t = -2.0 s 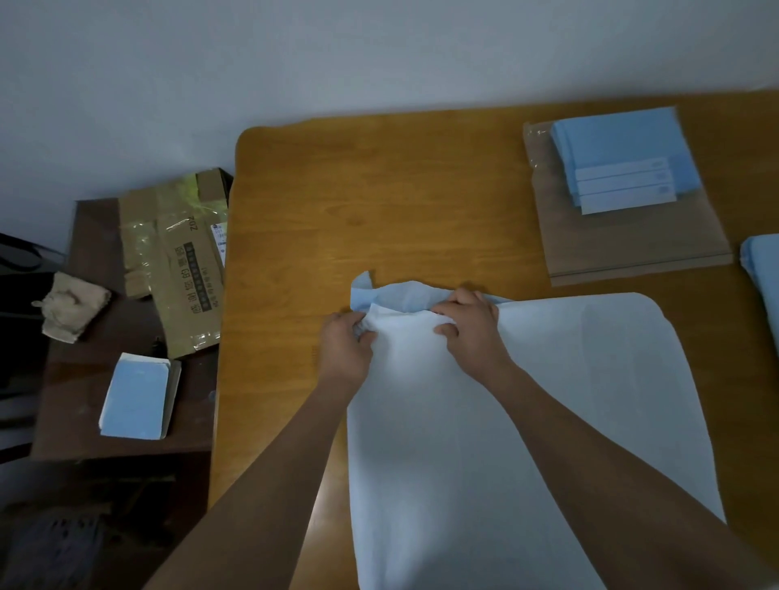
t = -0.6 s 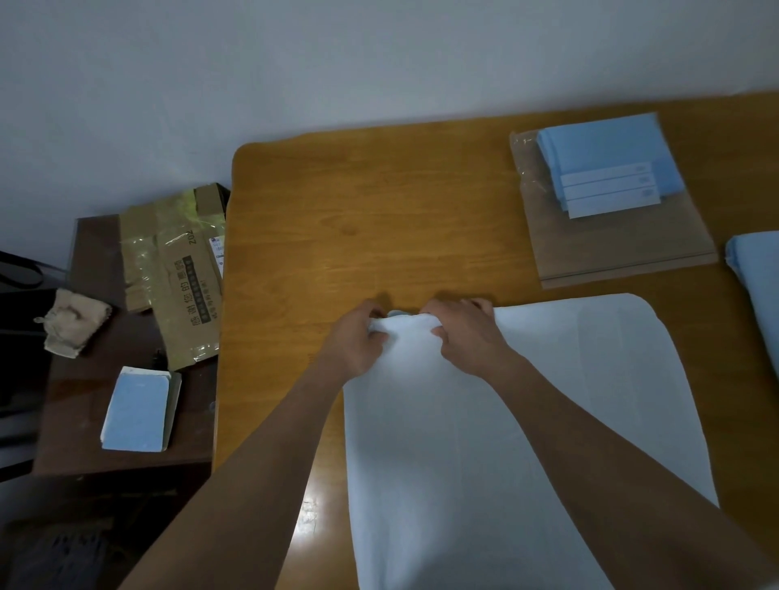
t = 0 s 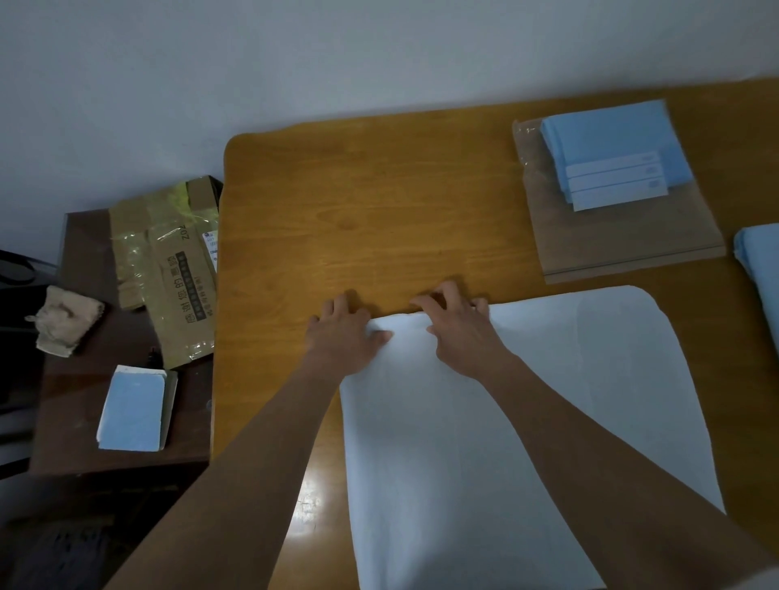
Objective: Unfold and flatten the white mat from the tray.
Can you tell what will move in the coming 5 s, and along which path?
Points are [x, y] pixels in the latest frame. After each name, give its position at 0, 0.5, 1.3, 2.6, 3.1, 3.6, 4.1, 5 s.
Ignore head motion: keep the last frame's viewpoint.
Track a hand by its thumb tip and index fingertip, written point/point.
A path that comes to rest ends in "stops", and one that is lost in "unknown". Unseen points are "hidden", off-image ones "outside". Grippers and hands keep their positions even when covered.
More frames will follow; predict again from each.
left hand: [388, 328]/[364, 316] [408, 351]/[412, 317] [422, 350]/[415, 307] [437, 366]/[409, 332] [437, 366]/[411, 331] [452, 373]/[418, 339] [469, 467]/[440, 426] [478, 470]/[445, 426]
right hand: [434, 325]/[416, 300] [465, 330]/[473, 297] [477, 342]/[484, 302] [573, 355]/[574, 317] [572, 354]/[577, 315] [528, 415]/[543, 374] [544, 427]/[551, 384] [592, 451]/[608, 413]

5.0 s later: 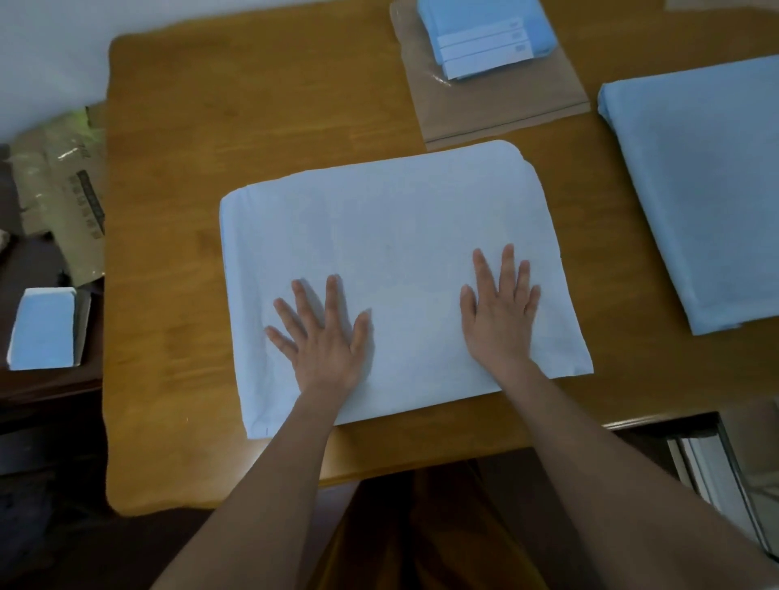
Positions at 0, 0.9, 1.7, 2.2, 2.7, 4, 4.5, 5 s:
left hand: [361, 313]/[328, 278] [366, 371]/[337, 333] [372, 368]/[341, 330] [470, 293]/[462, 246] [489, 268]/[482, 230] [487, 267]/[478, 233] [486, 268]/[476, 233] [450, 263]/[445, 234]
right hand: [469, 288]/[483, 254] [434, 361]/[445, 320] [507, 346]/[513, 304] [529, 287]/[543, 243] [528, 227]/[541, 201] [515, 175]/[515, 171] [506, 180]/[516, 172] [499, 258]/[495, 220]

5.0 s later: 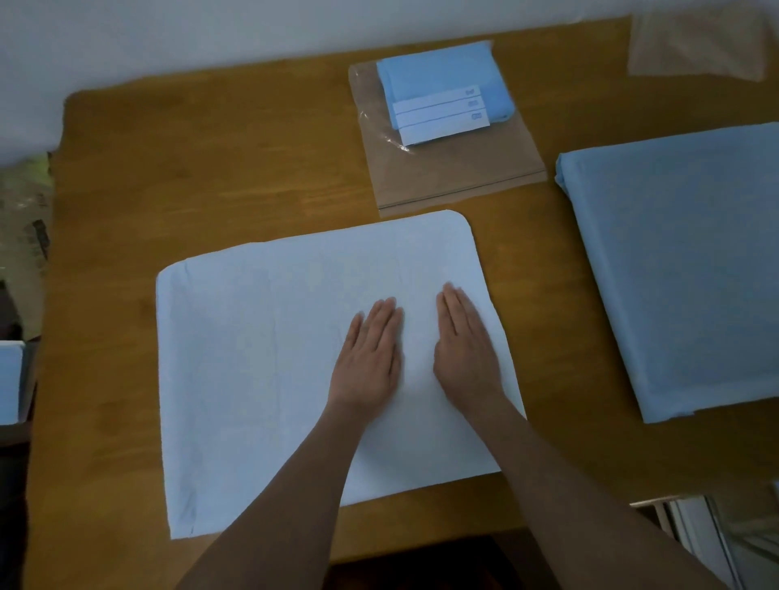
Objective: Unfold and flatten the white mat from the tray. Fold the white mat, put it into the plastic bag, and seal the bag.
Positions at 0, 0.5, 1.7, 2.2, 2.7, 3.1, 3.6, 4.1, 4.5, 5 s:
large light blue sheet: [697, 262] [697, 262] [697, 262] [697, 262] [697, 262] [697, 262] [697, 262] [672, 278] [662, 294] [663, 293]
left hand: [395, 343]/[394, 308] [326, 383]/[302, 348] [314, 457]/[284, 416] [536, 388]/[515, 334] [711, 349]/[679, 300] [769, 315]/[767, 269] outside [766, 238]/[759, 201] [772, 237]/[746, 203] [768, 225]/[752, 190]
right hand: [449, 334]/[446, 294] [415, 353]/[426, 309] [440, 443]/[435, 385] [650, 446]/[669, 390] outside outside outside outside outside outside

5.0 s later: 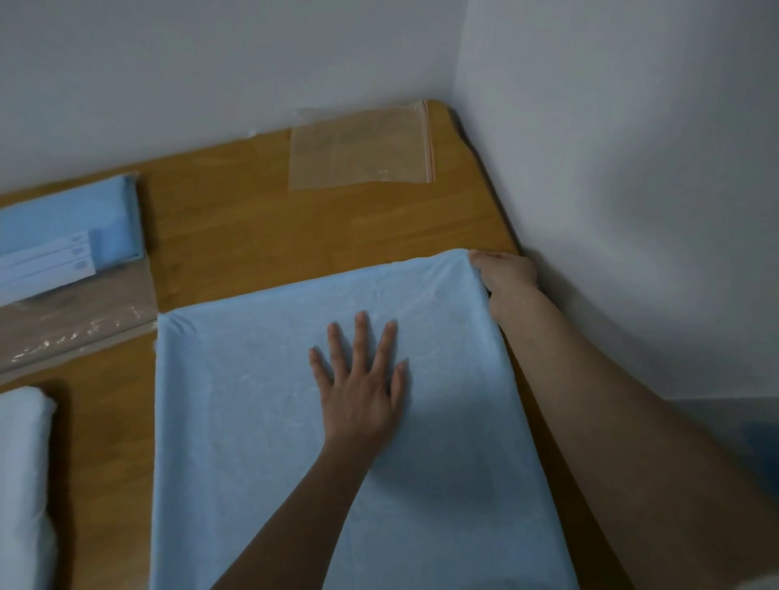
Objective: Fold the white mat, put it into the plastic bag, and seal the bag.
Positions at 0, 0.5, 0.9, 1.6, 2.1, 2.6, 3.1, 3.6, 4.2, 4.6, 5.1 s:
large light blue sheet: [347, 432] [349, 434] [345, 435] [343, 435] [345, 432] [346, 439] [347, 449] [348, 460] [349, 462] [354, 474] [352, 496]
left hand: [399, 362]/[384, 320] [398, 361]/[383, 317] [395, 359]/[379, 318] [393, 362]/[377, 320] [399, 374]/[383, 328] [448, 489]/[421, 417] [440, 517]/[413, 447] [443, 535]/[423, 472] [439, 564]/[407, 506] [446, 564]/[410, 504] [373, 576]/[362, 531]
right hand: [469, 248]/[470, 257] [469, 242]/[468, 261] [463, 238]/[461, 239] [478, 278]/[477, 278] [508, 307]/[496, 309] [510, 347]/[508, 354] [536, 436]/[532, 429] [564, 484]/[560, 474] [565, 528]/[563, 522] [567, 558]/[574, 550] outside/[611, 584]

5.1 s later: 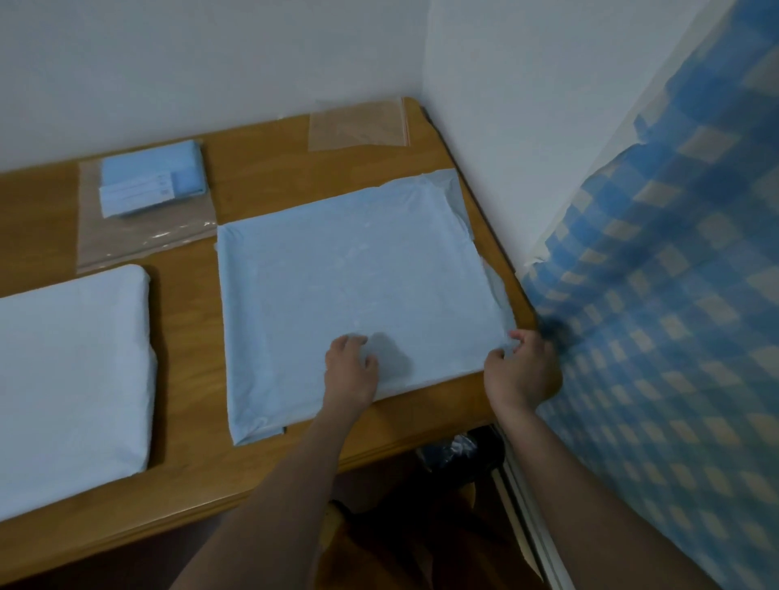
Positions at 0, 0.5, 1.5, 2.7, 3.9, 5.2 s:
left hand: [370, 351]/[362, 336] [239, 408]/[223, 407] [215, 401]/[216, 406] [195, 313]/[200, 319] [203, 256]/[203, 262] [227, 220]/[224, 225]
right hand: [500, 347]/[511, 333] [354, 380]/[356, 387] [349, 388]/[351, 395] [288, 307]/[295, 317] [300, 260]/[311, 279] [336, 197]/[344, 205]

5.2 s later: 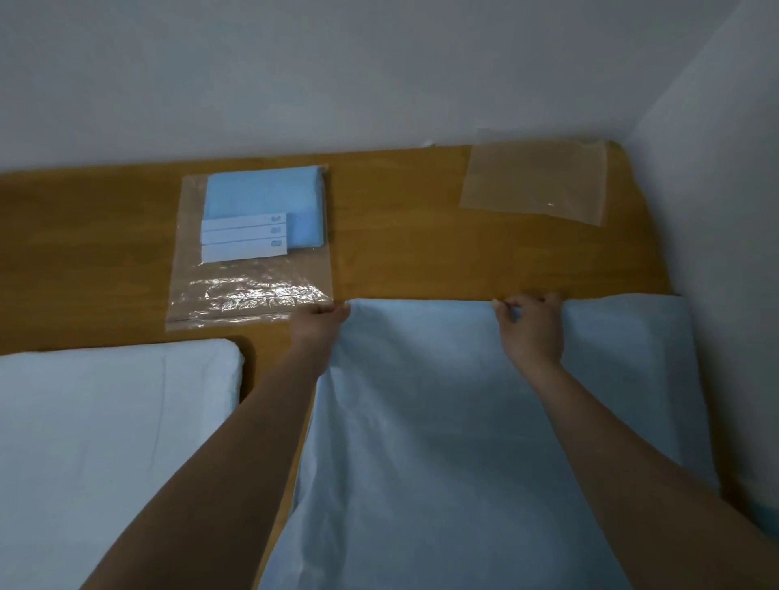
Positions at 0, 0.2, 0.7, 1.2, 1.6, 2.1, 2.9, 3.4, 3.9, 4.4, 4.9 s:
large light blue sheet: [511, 444] [510, 438] [514, 445] [512, 443] [489, 444] [489, 444] [489, 444] [478, 433] [480, 441] [497, 434] [498, 422]
left hand: [349, 305]/[345, 313] [348, 304]/[346, 312] [337, 320]/[339, 323] [322, 314]/[335, 308] [419, 388]/[410, 353] [424, 408]/[406, 354] [282, 557]/[256, 523] [269, 582]/[273, 553] [292, 584]/[285, 587] outside [389, 511]/[366, 470]
right hand: [497, 301]/[501, 308] [496, 296]/[498, 306] [487, 296]/[498, 321] [504, 307]/[499, 311] [497, 340]/[499, 309] [493, 410]/[496, 370] [472, 587]/[480, 545] outside outside outside outside

